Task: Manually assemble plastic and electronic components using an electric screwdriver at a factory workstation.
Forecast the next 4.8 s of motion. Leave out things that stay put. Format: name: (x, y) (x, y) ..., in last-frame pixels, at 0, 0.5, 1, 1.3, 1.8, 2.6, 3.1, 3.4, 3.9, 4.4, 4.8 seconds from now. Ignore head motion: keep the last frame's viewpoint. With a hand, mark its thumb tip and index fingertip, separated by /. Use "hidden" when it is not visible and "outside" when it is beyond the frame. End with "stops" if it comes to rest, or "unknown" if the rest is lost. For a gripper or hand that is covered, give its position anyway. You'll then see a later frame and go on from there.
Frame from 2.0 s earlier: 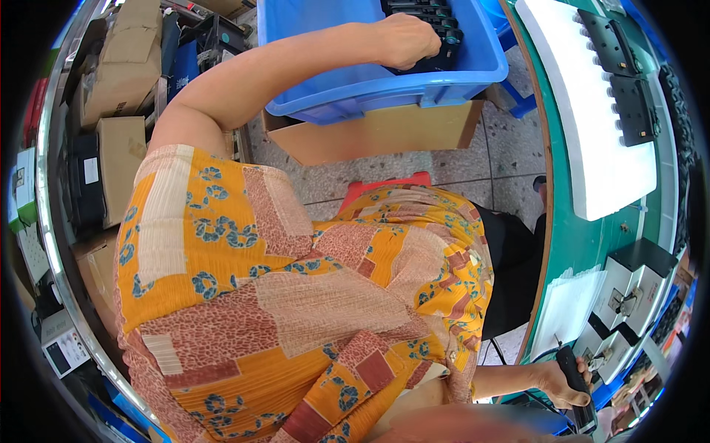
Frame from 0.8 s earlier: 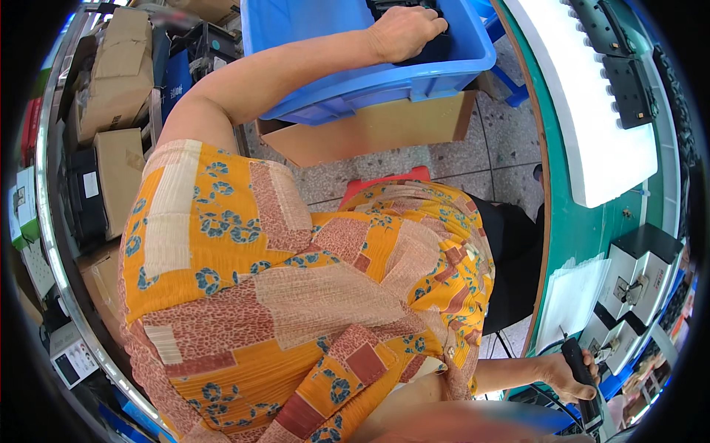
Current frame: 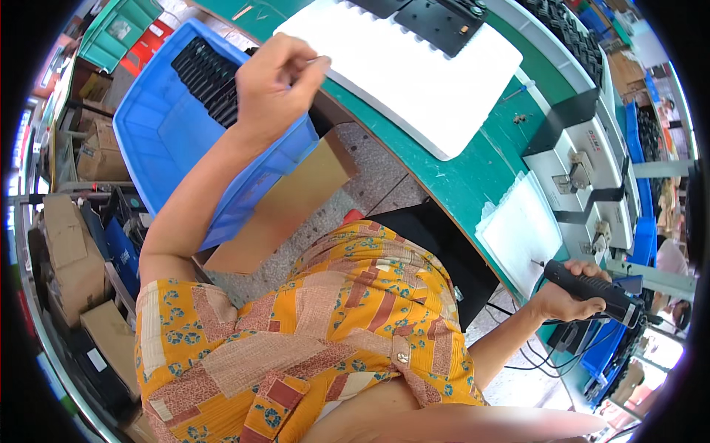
black electric screwdriver: (591, 291) (587, 291) (587, 291) (586, 291) (587, 293) (583, 296) (587, 296) (585, 294) (580, 308) stops
black plastic plate with roller and round button: (444, 22) (456, 18) (452, 19) (453, 19) (450, 25) (440, 68) (530, 250) (524, 242) (531, 246) stops
left hand: (325, 61)/(314, 63) (470, 42)/outside (461, 38)/outside (465, 42)/outside (474, 45)/outside (480, 74)/(451, 1) (507, 260)/(549, 227) (504, 244)/(535, 227) (512, 238)/(528, 238) (513, 261)/(523, 263) (516, 263)/(527, 264)
right hand: (600, 310)/(601, 272) (595, 303)/(597, 268) (588, 306)/(595, 267) (587, 304)/(595, 265) (588, 306)/(595, 268) (581, 326)/(595, 275) (589, 328)/(599, 278) (589, 335)/(599, 281) (584, 365)/(600, 304) (587, 368)/(602, 302) (574, 371)/(598, 308)

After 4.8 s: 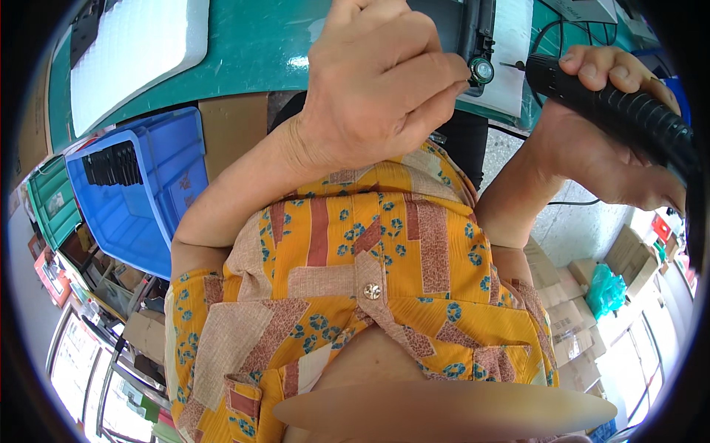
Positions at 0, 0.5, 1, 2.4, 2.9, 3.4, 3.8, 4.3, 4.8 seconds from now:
black electric screwdriver: (621, 111) (616, 105) (613, 104) (610, 68) (644, 141) (651, 140) (673, 128) hidden hidden
black plastic plate with roller and round button: (453, 28) (466, 25) (481, 22) (407, 26) (407, 26) (407, 26) (425, 26) (429, 25) (434, 24)
left hand: (437, 76)/(456, 70) (457, 75)/(469, 63) (463, 73)/(467, 64) (49, 193)/(49, 174) (55, 278)/(51, 270) (168, 412)/(154, 409) (447, 112)/(473, 96) (463, 115)/(489, 89) (465, 118)/(492, 91)
right hand: (644, 256)/(664, 130) (655, 247)/(666, 130) (647, 238)/(655, 118) unknown

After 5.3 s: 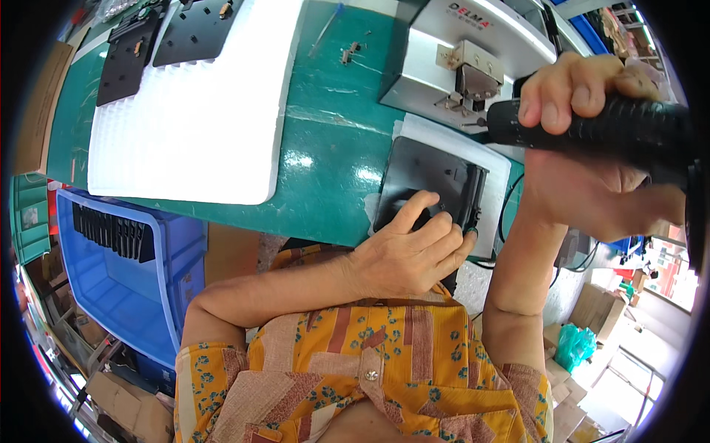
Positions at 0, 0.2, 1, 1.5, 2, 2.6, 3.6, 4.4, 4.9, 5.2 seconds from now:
black electric screwdriver: (599, 128) (602, 217) (575, 253) (568, 261) (574, 282) (622, 153) (615, 159) (562, 285) (560, 283) (558, 277)
black plastic plate with roller and round button: (430, 184) (429, 182) (427, 178) (426, 178) (427, 179) (435, 180) (437, 181) (435, 160) stops
left hand: (446, 259)/(469, 238) (444, 257)/(467, 241) (436, 251)/(465, 237) (437, 254)/(464, 240) (446, 259)/(463, 243) (458, 256)/(469, 241) (455, 261)/(468, 243) (437, 236)/(471, 230) (440, 234)/(467, 230) (444, 236)/(468, 229)
right hand: (655, 303)/(645, 104) (639, 334)/(643, 189) (613, 336)/(608, 234) (596, 358)/(596, 238) (556, 381)/(580, 248) (667, 275)/(666, 130) (658, 280)/(638, 130) (594, 367)/(599, 274) (588, 372)/(594, 269) (588, 370)/(591, 258)

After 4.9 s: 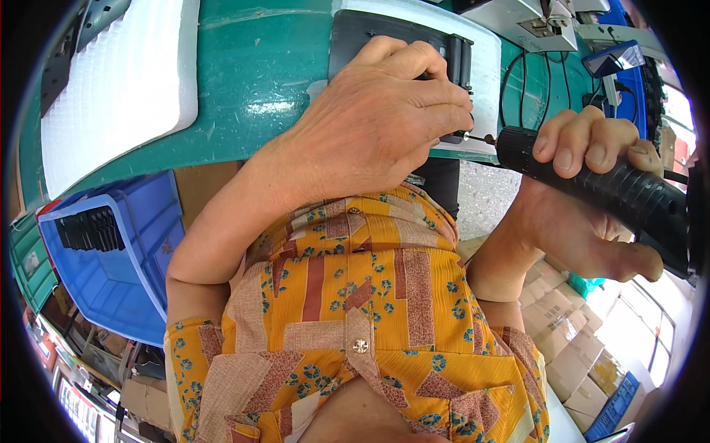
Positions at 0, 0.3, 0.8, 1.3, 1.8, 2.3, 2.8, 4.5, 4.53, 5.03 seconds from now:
black electric screwdriver: (599, 184) (598, 173) (593, 182) (587, 175) (568, 148) (567, 107) hidden (557, 112) (560, 115) (600, 140)
black plastic plate with roller and round button: (402, 47) (400, 48) (394, 47) (372, 49) (363, 60) (346, 61) (336, 56) (361, 60) (366, 60) (401, 75)
left hand: (424, 131)/(459, 122) (430, 135)/(460, 121) (422, 132)/(459, 121) (391, 107)/(427, 101) (370, 134)/(397, 118) (348, 135)/(373, 122) (332, 115)/(357, 104) (385, 140)/(408, 125) (391, 143)/(415, 128) (437, 172)/(455, 148)
right hand: (638, 317)/(647, 159) (642, 316)/(643, 139) (623, 326)/(633, 150) (615, 280)/(625, 161) (590, 257)/(587, 118) (602, 173)/(545, 51) (590, 84)/(534, 14) (625, 198)/(583, 74) (629, 209)/(592, 85) (661, 230)/(626, 108)

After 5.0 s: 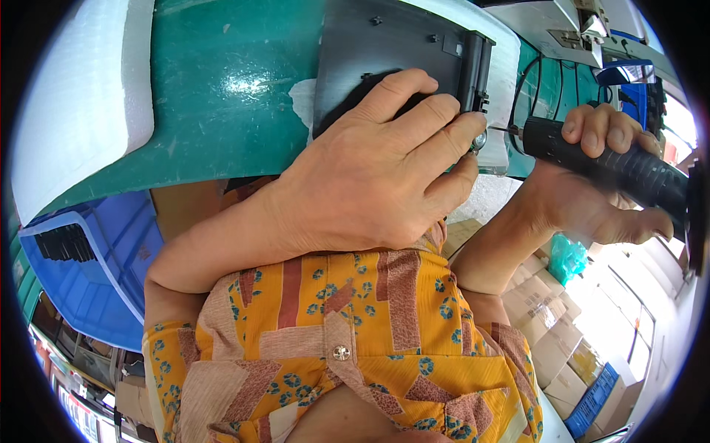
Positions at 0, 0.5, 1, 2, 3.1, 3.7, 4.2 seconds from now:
black electric screwdriver: (612, 166) (629, 196) hidden hidden (606, 174) (606, 172) (604, 191)
left hand: (435, 181)/(459, 157) (427, 173)/(452, 155) (422, 166)/(454, 155) (419, 164)/(452, 156) (384, 127)/(399, 119) stops
right hand: (657, 266)/(647, 144) (642, 299)/(663, 169) unknown

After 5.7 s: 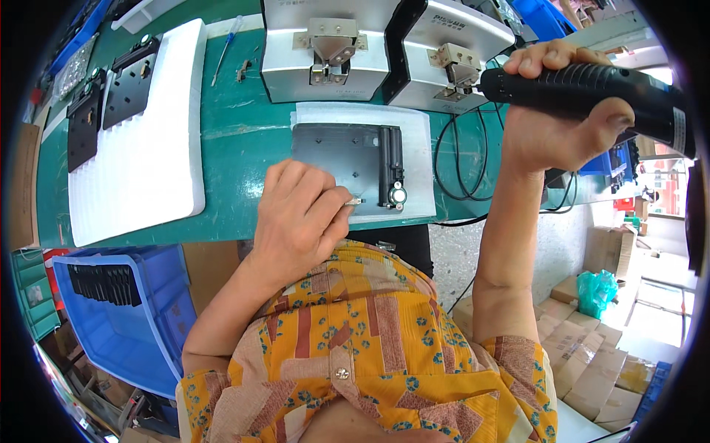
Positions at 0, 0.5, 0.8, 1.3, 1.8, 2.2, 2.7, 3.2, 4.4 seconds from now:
black electric screwdriver: (582, 91) (568, 68) (555, 47) (577, 74) (540, 49) (513, 144) (430, 157) (399, 166) (413, 215)
left hand: (340, 210)/(344, 199) (338, 213)/(342, 201) (339, 211)/(341, 198) (342, 210)/(345, 199) (339, 212)/(344, 201) (343, 218)/(345, 192) (338, 219)/(332, 199) (341, 216)/(335, 196) (355, 220)/(348, 200)
right hand: (629, 144)/(582, 47) (615, 111)/(553, 29) (594, 65)/(529, 8) (637, 125)/(573, 34) (611, 67)/(577, 32) (619, 181)/(521, 81) (587, 220)/(440, 105) (551, 266)/(384, 128) (511, 348)/(382, 165)

